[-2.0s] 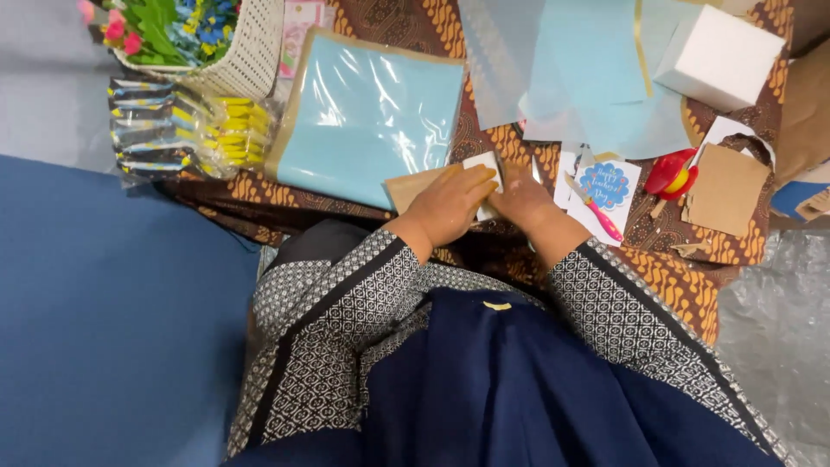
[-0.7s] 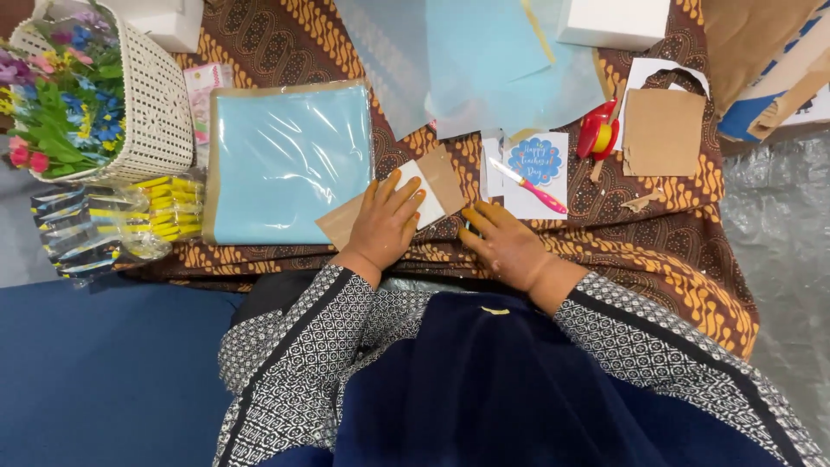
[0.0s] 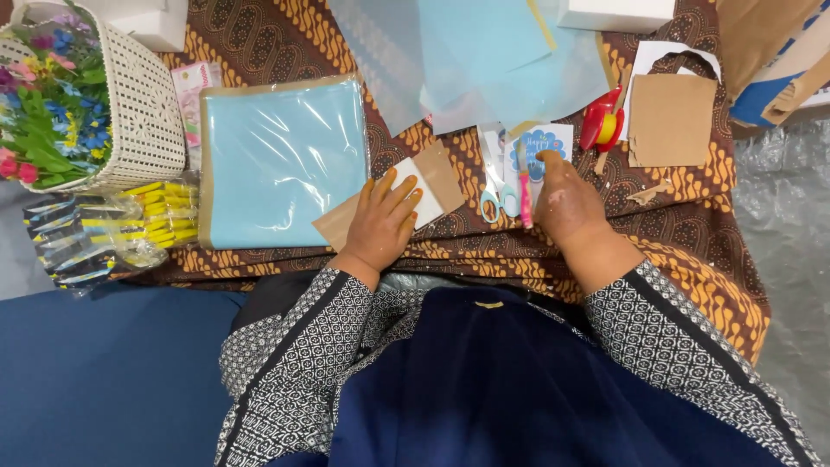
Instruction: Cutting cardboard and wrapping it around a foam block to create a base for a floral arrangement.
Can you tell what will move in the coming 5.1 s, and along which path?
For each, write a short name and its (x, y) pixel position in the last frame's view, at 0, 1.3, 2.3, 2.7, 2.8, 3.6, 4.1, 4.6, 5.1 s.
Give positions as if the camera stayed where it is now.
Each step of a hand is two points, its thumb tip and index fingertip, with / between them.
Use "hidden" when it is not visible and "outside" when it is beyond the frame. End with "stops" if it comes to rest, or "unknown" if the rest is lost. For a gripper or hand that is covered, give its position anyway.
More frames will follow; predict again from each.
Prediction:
pink-handled knife: (524, 188) (465, 187) hidden hidden hidden hidden (467, 225) (511, 162) (528, 175)
right hand: (548, 187)/(542, 164) (473, 196)/(481, 189) (450, 195)/(448, 190) (444, 195)/(447, 191) (444, 193)/(446, 192) (456, 206)/(456, 210) (477, 242)/(479, 241) (518, 179)/(523, 172) (446, 178)/(453, 175)

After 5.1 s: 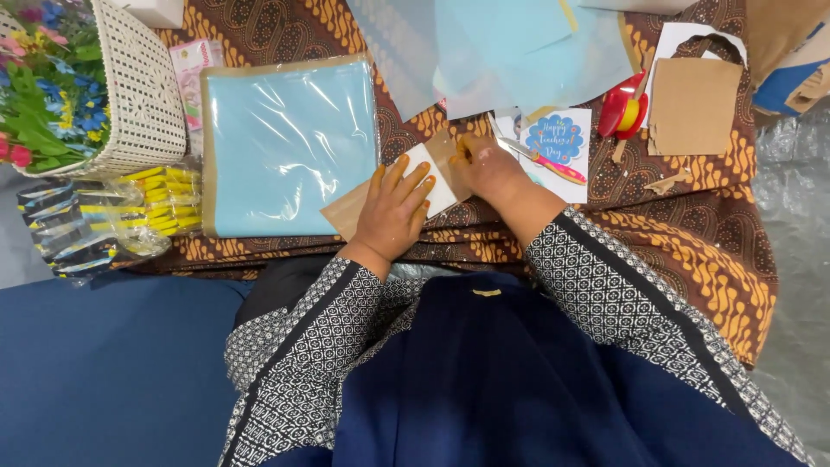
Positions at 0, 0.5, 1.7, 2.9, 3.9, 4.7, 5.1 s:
long brown cardboard strip: (394, 188) (353, 211) (349, 214) (346, 213) (332, 217) (338, 223) (342, 217)
pink-handled knife: (545, 162) (545, 162) (545, 162) (545, 162) (545, 162) (530, 153) (472, 178)
left hand: (427, 202)/(434, 180) (427, 199)/(431, 183) (422, 197)/(426, 182) (411, 204)/(428, 182) (411, 206)/(422, 195) (428, 208)/(425, 192) (429, 208)/(428, 191)
right hand: (458, 163)/(465, 160) (442, 174)/(442, 156) (443, 192)/(443, 158) (433, 207)/(447, 156) (432, 204)/(441, 178) (540, 164)/(549, 147) (479, 191)/(483, 181)

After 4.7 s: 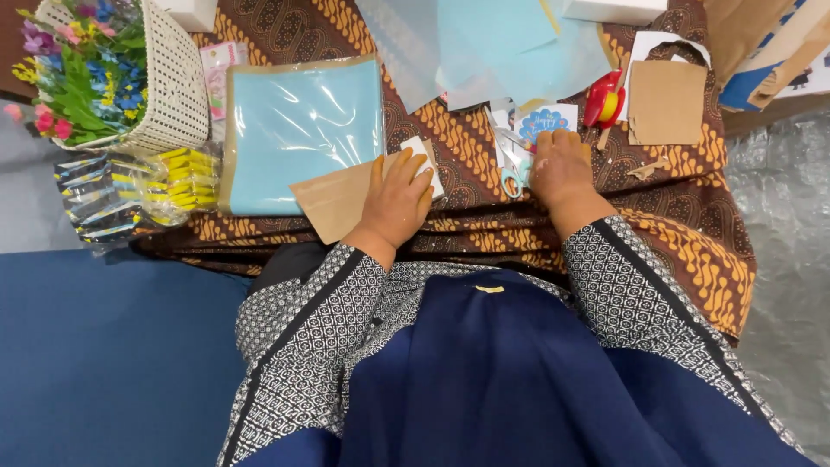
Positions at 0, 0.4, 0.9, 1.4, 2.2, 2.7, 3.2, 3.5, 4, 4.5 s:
pink-handled knife: (527, 145) (473, 158) (443, 167) (442, 168) (450, 197) (459, 207) (483, 205) (547, 131) (560, 140) (560, 140)
right hand: (536, 156)/(545, 142) (480, 172)/(484, 165) (453, 186)/(455, 178) (452, 185)/(451, 187) (464, 212)/(461, 205) (470, 221)/(470, 212) (495, 215)/(495, 203) (545, 151)/(549, 135) (441, 154)/(439, 145) (444, 139)/(441, 130)

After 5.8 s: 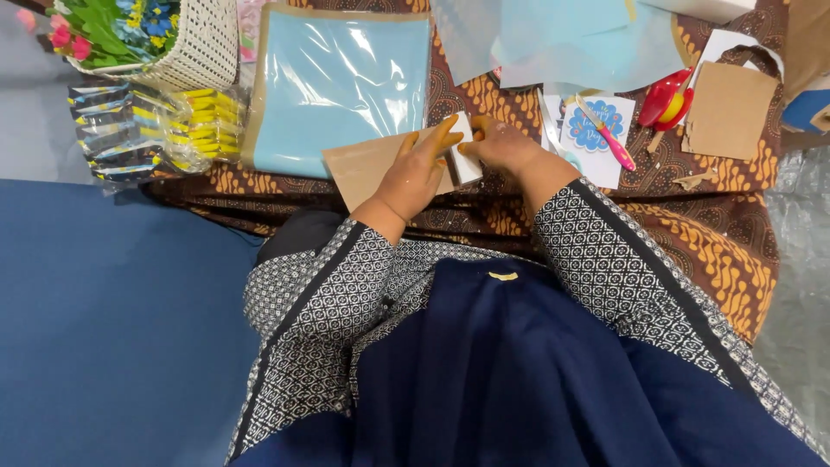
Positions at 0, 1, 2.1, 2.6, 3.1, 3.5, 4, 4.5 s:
long brown cardboard strip: (376, 166) (408, 169) (461, 124) (460, 114) (433, 150) (390, 225) (396, 260) (469, 257)
small white foam block: (462, 148) (462, 147) hidden hidden (448, 132) (403, 140) (405, 164) (430, 191)
left hand: (431, 162)/(450, 117) (380, 169)/(399, 160) (475, 177)/(445, 140) (479, 172)/(448, 128) (425, 139)/(403, 122) (386, 123)/(382, 97) (374, 144)/(397, 106) (424, 192)/(437, 136)
right hand: (460, 149)/(474, 126) (461, 153)/(472, 131) (463, 149)/(469, 122) (467, 150)/(482, 118) (450, 141)/(462, 106) (408, 174)/(412, 138) (424, 203)/(433, 122) (468, 196)/(394, 143)

